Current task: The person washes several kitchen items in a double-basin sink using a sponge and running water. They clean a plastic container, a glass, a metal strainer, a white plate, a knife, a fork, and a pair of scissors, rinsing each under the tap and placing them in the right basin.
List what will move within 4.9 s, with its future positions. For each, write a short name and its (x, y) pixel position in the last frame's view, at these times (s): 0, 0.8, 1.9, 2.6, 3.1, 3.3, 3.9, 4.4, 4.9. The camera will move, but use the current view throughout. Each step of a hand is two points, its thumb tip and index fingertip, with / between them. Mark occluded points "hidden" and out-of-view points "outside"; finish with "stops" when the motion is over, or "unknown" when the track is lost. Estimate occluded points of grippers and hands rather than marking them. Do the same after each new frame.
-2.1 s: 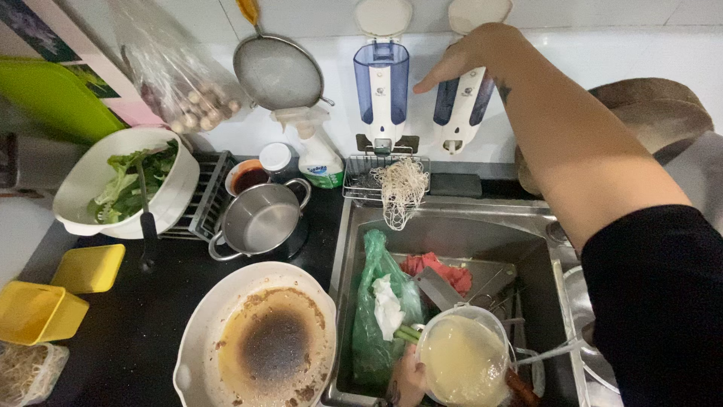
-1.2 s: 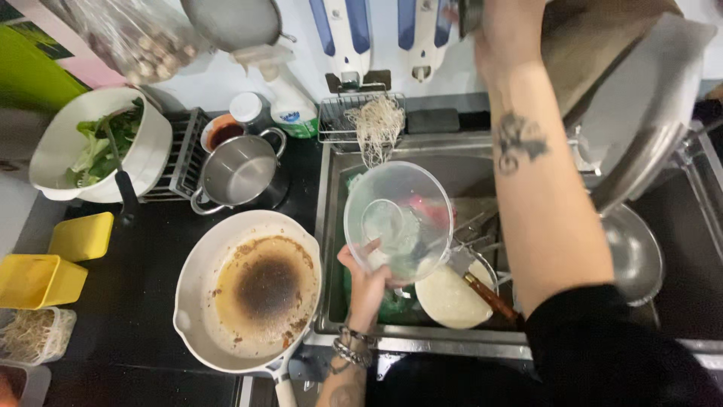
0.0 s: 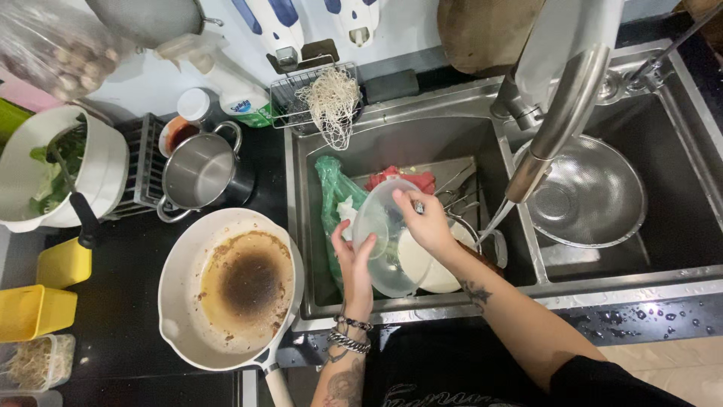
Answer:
clear round plastic container: (392, 237) (417, 220) (423, 220) (423, 211) (409, 202) (416, 194) (398, 172) (401, 198) (399, 203)
grey dish sponge: (417, 207) hidden (437, 186) (424, 188) (419, 221) (429, 157) (409, 201) (449, 163) (440, 172)
left hand: (369, 235)/(348, 220) (382, 224)/(369, 201) (364, 218)/(377, 202) (363, 215)/(379, 199) (352, 201)/(363, 182) (363, 194)/(370, 175) (348, 170)/(344, 151) (358, 208)/(355, 182) (354, 190)/(358, 165)
right hand: (394, 196)/(402, 202) (393, 208)/(380, 197) (424, 227)/(430, 224) (416, 206)/(417, 189) (415, 226)/(410, 214) (434, 195)/(427, 178) (411, 203)/(419, 195) (439, 170)/(448, 153) (417, 179)/(430, 168)

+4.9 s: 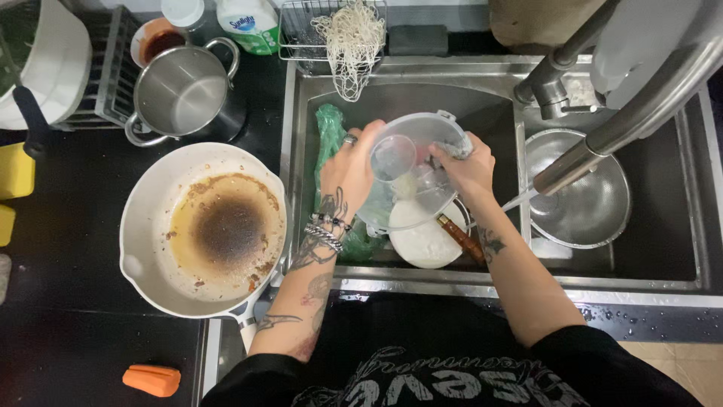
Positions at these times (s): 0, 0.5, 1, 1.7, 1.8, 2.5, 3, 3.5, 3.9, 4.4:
clear round plastic container: (409, 172) (407, 127) (401, 179) (384, 156) (387, 160) (422, 191) (398, 156) (388, 176) (415, 189) (398, 172)
grey dish sponge: (456, 147) (407, 167) (451, 145) (466, 167) (474, 158) (459, 169) (447, 178) (420, 214) (428, 210) (438, 205)
left hand: (367, 150)/(377, 122) (360, 160)/(345, 128) (359, 154)/(366, 134) (351, 165)/(345, 148) (362, 169)/(358, 159) (414, 200)/(410, 191) (392, 171)/(386, 172) (397, 196)/(392, 186) (405, 208)/(394, 211) (390, 185)/(374, 192)
right hand: (431, 151)/(446, 141) (416, 164)/(419, 156) (432, 155)/(432, 145) (458, 163)/(461, 145) (462, 156)/(470, 135) (447, 133)/(423, 133) (443, 183)/(443, 157) (433, 187)/(416, 181) (435, 131)/(425, 125) (449, 184)/(432, 171)

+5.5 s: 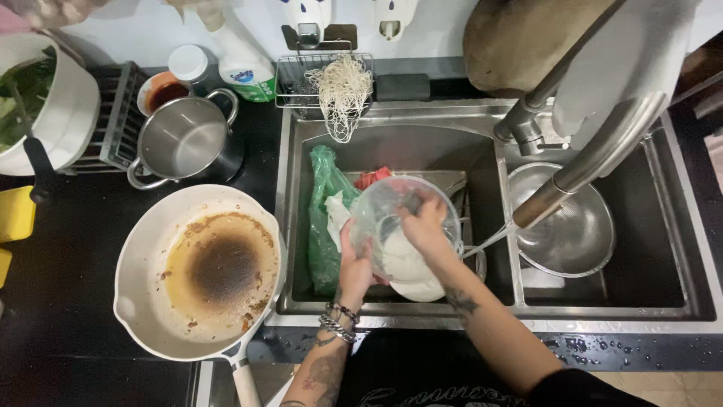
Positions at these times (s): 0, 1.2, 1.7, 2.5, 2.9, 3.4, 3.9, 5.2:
clear round plastic container: (406, 230) (410, 240) (395, 231) (403, 231) (414, 228) (402, 243) (365, 209) (364, 210)
grey dish sponge: (411, 203) (389, 233) (413, 212) (393, 248) (410, 230) (444, 194) (419, 215) (421, 184)
left hand: (370, 242)/(354, 222) (362, 229)/(364, 213) (355, 232)/(348, 208) (353, 225)/(348, 203) (365, 231)/(356, 209) (345, 231)/(345, 221) (317, 231)/(315, 227) (338, 237)/(323, 217)
right hand: (401, 206)/(422, 192) (393, 255)/(383, 233) (410, 231)/(406, 217) (383, 244)/(389, 247) (365, 243)/(368, 241) (425, 210)/(448, 222) (405, 214)/(402, 212) (404, 191)/(415, 183)

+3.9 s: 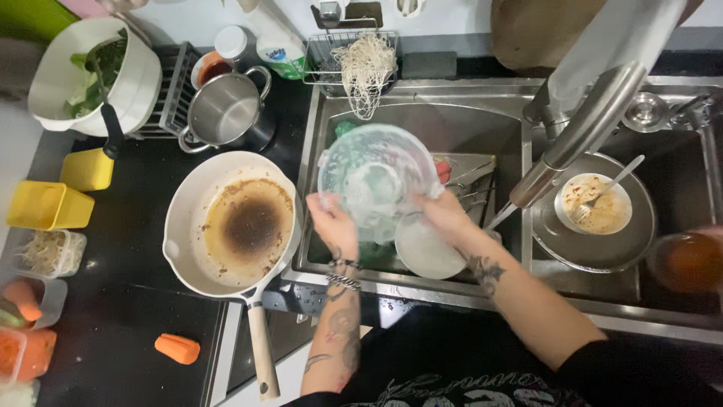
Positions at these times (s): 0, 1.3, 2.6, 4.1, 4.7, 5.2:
clear round plastic container: (377, 183) (375, 183) (396, 202) (422, 226) (386, 163) (421, 178)
grey dish sponge: (429, 192) (435, 162) (434, 198) hidden (580, 283) (584, 232)
tall drinking glass: (685, 263) (685, 263) (685, 263) (685, 263) (685, 263) outside
left hand: (331, 199)/(329, 196) (347, 206)/(337, 188) (394, 223)/(395, 212) (403, 237)/(405, 234) (377, 204)/(362, 189) (406, 214)/(391, 198)
right hand: (415, 190)/(413, 188) (417, 169)/(429, 161) (420, 191)/(427, 167) (464, 218)/(446, 210) (610, 255)/(593, 258) (578, 229)/(602, 202)

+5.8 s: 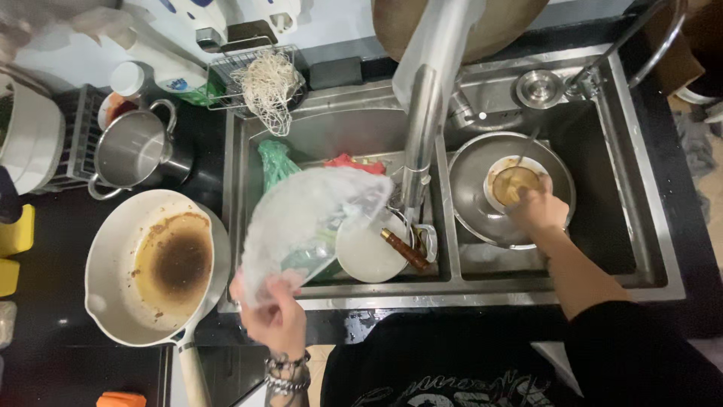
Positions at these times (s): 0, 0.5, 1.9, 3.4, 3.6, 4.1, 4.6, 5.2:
clear round plastic container: (307, 226) (536, 274) (531, 243) (374, 164) (390, 161) (369, 170) stops
grey dish sponge: hidden hidden hidden (552, 237) (551, 246) (519, 234) (515, 231) (505, 242)
tall drinking glass: (517, 190) (582, 214) (491, 199) (524, 209) (531, 218) (477, 259) (503, 344) (387, 242)
left hand: (274, 277)/(245, 261) (461, 279)/(501, 284) (520, 258)/(537, 243) (346, 184)/(341, 186) (372, 176)/(363, 178) (389, 201)/(392, 201) (433, 200)/(463, 217) (363, 212)/(391, 211)
right hand: (508, 210)/(520, 193) (535, 218)/(551, 209) (521, 196)/(565, 165) (544, 218)/(541, 223) (545, 232)/(539, 233) (506, 227)/(502, 234) (506, 235)/(509, 224) (525, 209)/(502, 220)

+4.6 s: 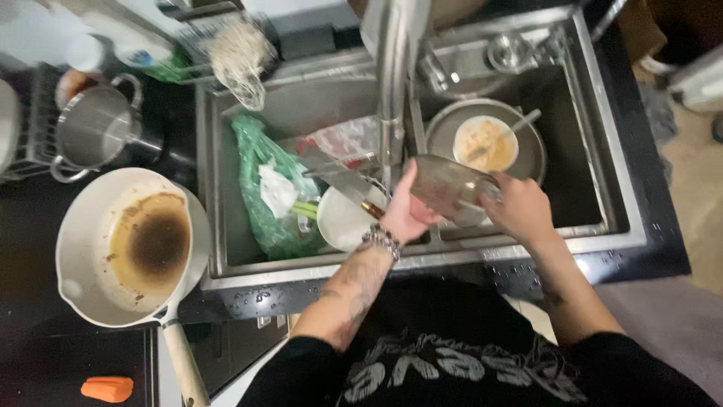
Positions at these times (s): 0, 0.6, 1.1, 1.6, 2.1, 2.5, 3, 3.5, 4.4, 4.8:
grey dish sponge: (489, 190) (481, 202) (469, 189) (443, 205) (351, 206) (326, 212) (335, 211) (316, 214) (322, 190) (292, 174)
tall drinking glass: (452, 190) (379, 189) (411, 170) (351, 179) (312, 197) (332, 193) (309, 194) (312, 197) (326, 198) (322, 190)
left hand: (411, 165)/(440, 182) (343, 183)/(371, 182) (366, 161)/(407, 161) (347, 170)/(322, 171) (297, 192)/(282, 181) (304, 179)/(336, 183) (283, 178)/(302, 175) (286, 192)/(312, 181) (296, 186)/(316, 179) (299, 183)/(325, 178)
right hand: (481, 194)/(484, 184) (498, 169)/(477, 182) (491, 169)/(480, 169) (444, 186)/(436, 190) (354, 183)/(332, 190) (314, 240)/(310, 217) (320, 232)/(320, 222) (310, 205)/(310, 187) (307, 202)/(308, 194) (293, 196)/(294, 157)

